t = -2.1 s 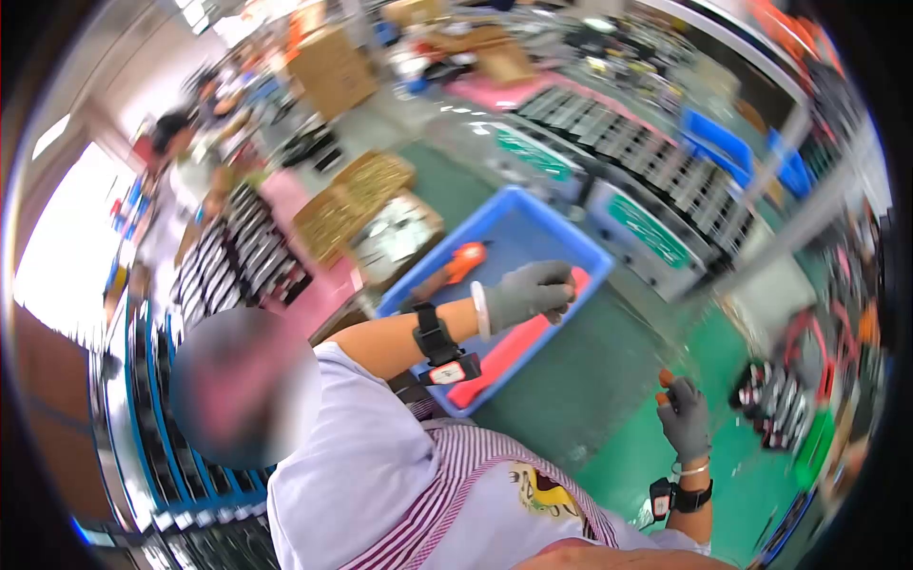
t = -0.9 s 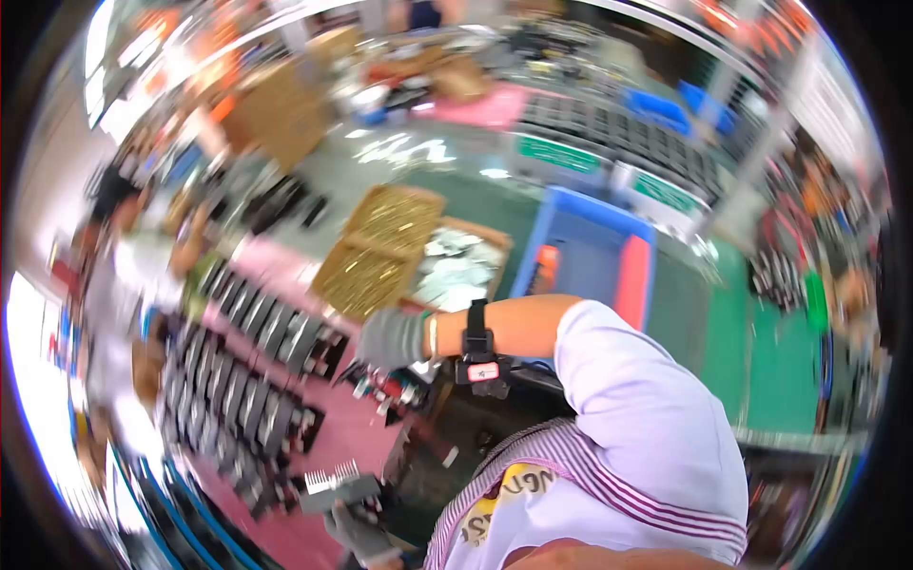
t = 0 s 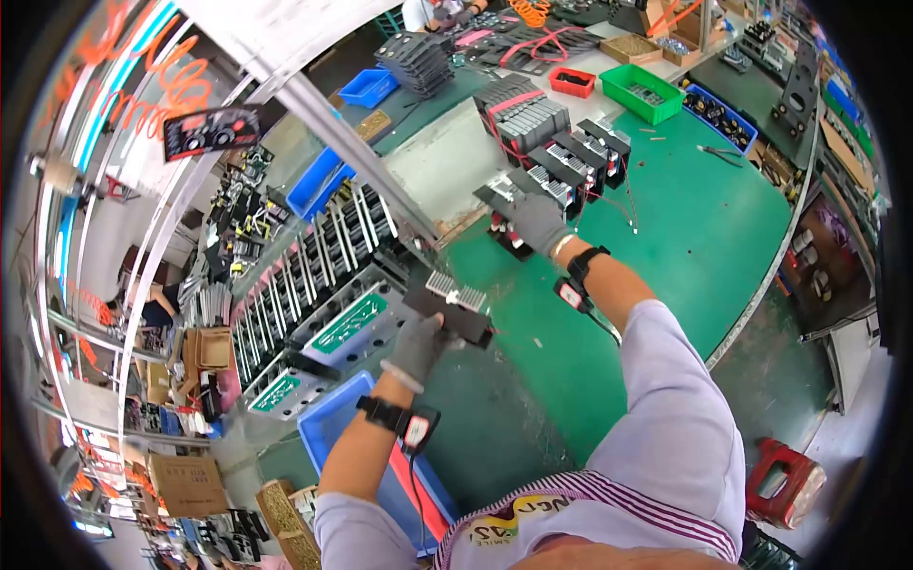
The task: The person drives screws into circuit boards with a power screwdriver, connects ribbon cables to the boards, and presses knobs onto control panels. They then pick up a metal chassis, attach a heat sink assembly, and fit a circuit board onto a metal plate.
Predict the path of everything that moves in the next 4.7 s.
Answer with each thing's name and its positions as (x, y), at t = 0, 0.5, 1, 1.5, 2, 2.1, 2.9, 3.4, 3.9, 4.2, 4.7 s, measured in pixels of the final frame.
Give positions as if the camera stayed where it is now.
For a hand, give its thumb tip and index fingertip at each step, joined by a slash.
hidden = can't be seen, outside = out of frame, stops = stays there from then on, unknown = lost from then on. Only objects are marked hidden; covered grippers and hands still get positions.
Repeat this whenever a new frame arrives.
black heat sink assembly: (451, 309) (480, 245) (502, 225) (545, 189) (542, 200) stops
black heat sink assembly: (511, 207) (508, 224) (530, 209) (570, 175) (563, 179) stops
black heat sink assembly: hidden hidden hidden hidden hidden hidden outside outside outside (385, 470) (475, 254)
black heat sink assembly: outside outside outside outside outside outside outside outside (321, 514) (472, 317) (516, 208)
left hand: (440, 317)/(445, 312) (463, 243)/(470, 239) (488, 220)/(495, 213) (531, 184)/(538, 182) (490, 241)/(492, 244) (440, 292)/(444, 291) outside outside outside (356, 494)/(374, 480) (461, 257)/(466, 256)
right hand: (519, 219)/(514, 209) (590, 319)/(584, 294) (607, 345)/(600, 321) (608, 342)/(602, 319) (604, 343)/(596, 323) (603, 346)/(595, 327) outside outside (313, 515)/(309, 502) (473, 308)/(479, 296) (522, 239)/(521, 224)

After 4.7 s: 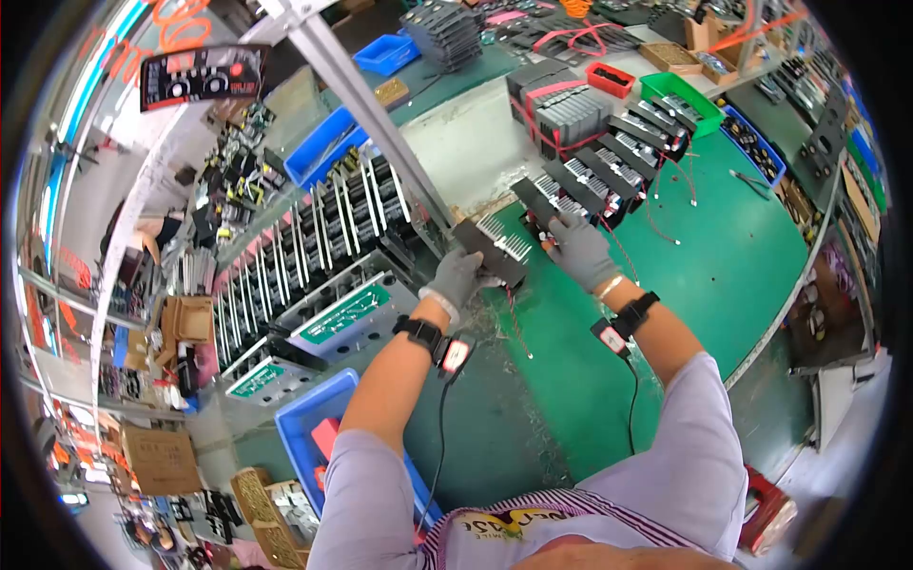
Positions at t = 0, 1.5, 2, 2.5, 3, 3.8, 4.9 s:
black heat sink assembly: (495, 252) hidden hidden (511, 244) stops
metal chassis with green circuit board: (349, 318) (362, 343) (364, 355) (386, 380) (431, 419) (466, 424) (472, 420)
left hand: (482, 256)/(487, 254) outside outside (378, 497)/(379, 488) (438, 443)/(393, 426) (488, 446)/(454, 421) (440, 442)/(424, 432)
right hand: (555, 245)/(557, 229) (363, 339)/(330, 300) (355, 349)/(347, 323) (392, 362)/(398, 349) (452, 423)/(461, 410) (505, 402)/(498, 412) (503, 421)/(502, 409)

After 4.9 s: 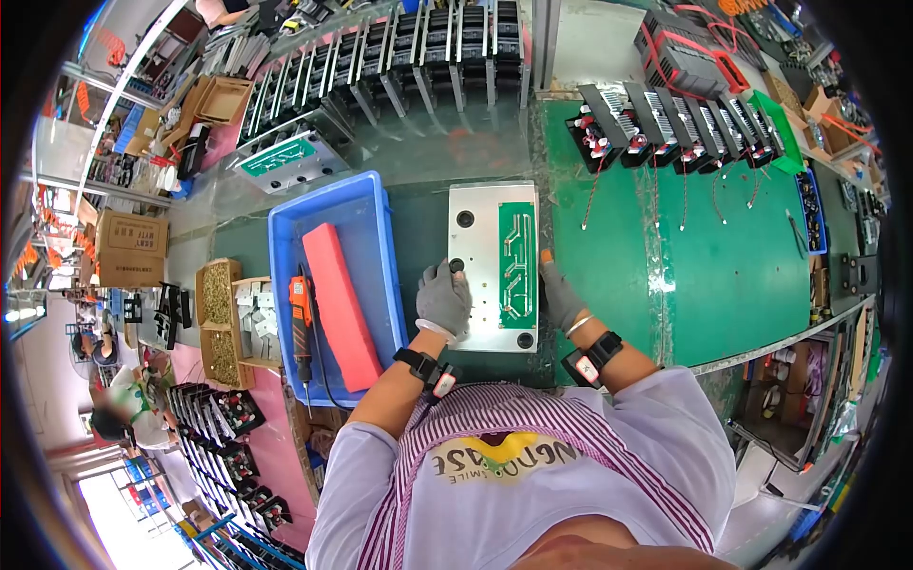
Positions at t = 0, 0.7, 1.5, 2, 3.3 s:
metal chassis with green circuit board: (494, 266) (501, 269) (464, 303) (476, 297) (487, 438)
black heat sink assembly: (272, 513) (272, 513) (272, 513) (274, 513) (260, 560)
left hand: (458, 273)/(444, 258) (465, 276)/(458, 256) (264, 441)/(262, 438) (262, 534)/(267, 537) (234, 537)/(230, 534)
right hand: (531, 276)/(530, 267) (525, 274)/(523, 267) (500, 334)/(508, 277) (506, 326)/(507, 264) (500, 460)/(523, 421)

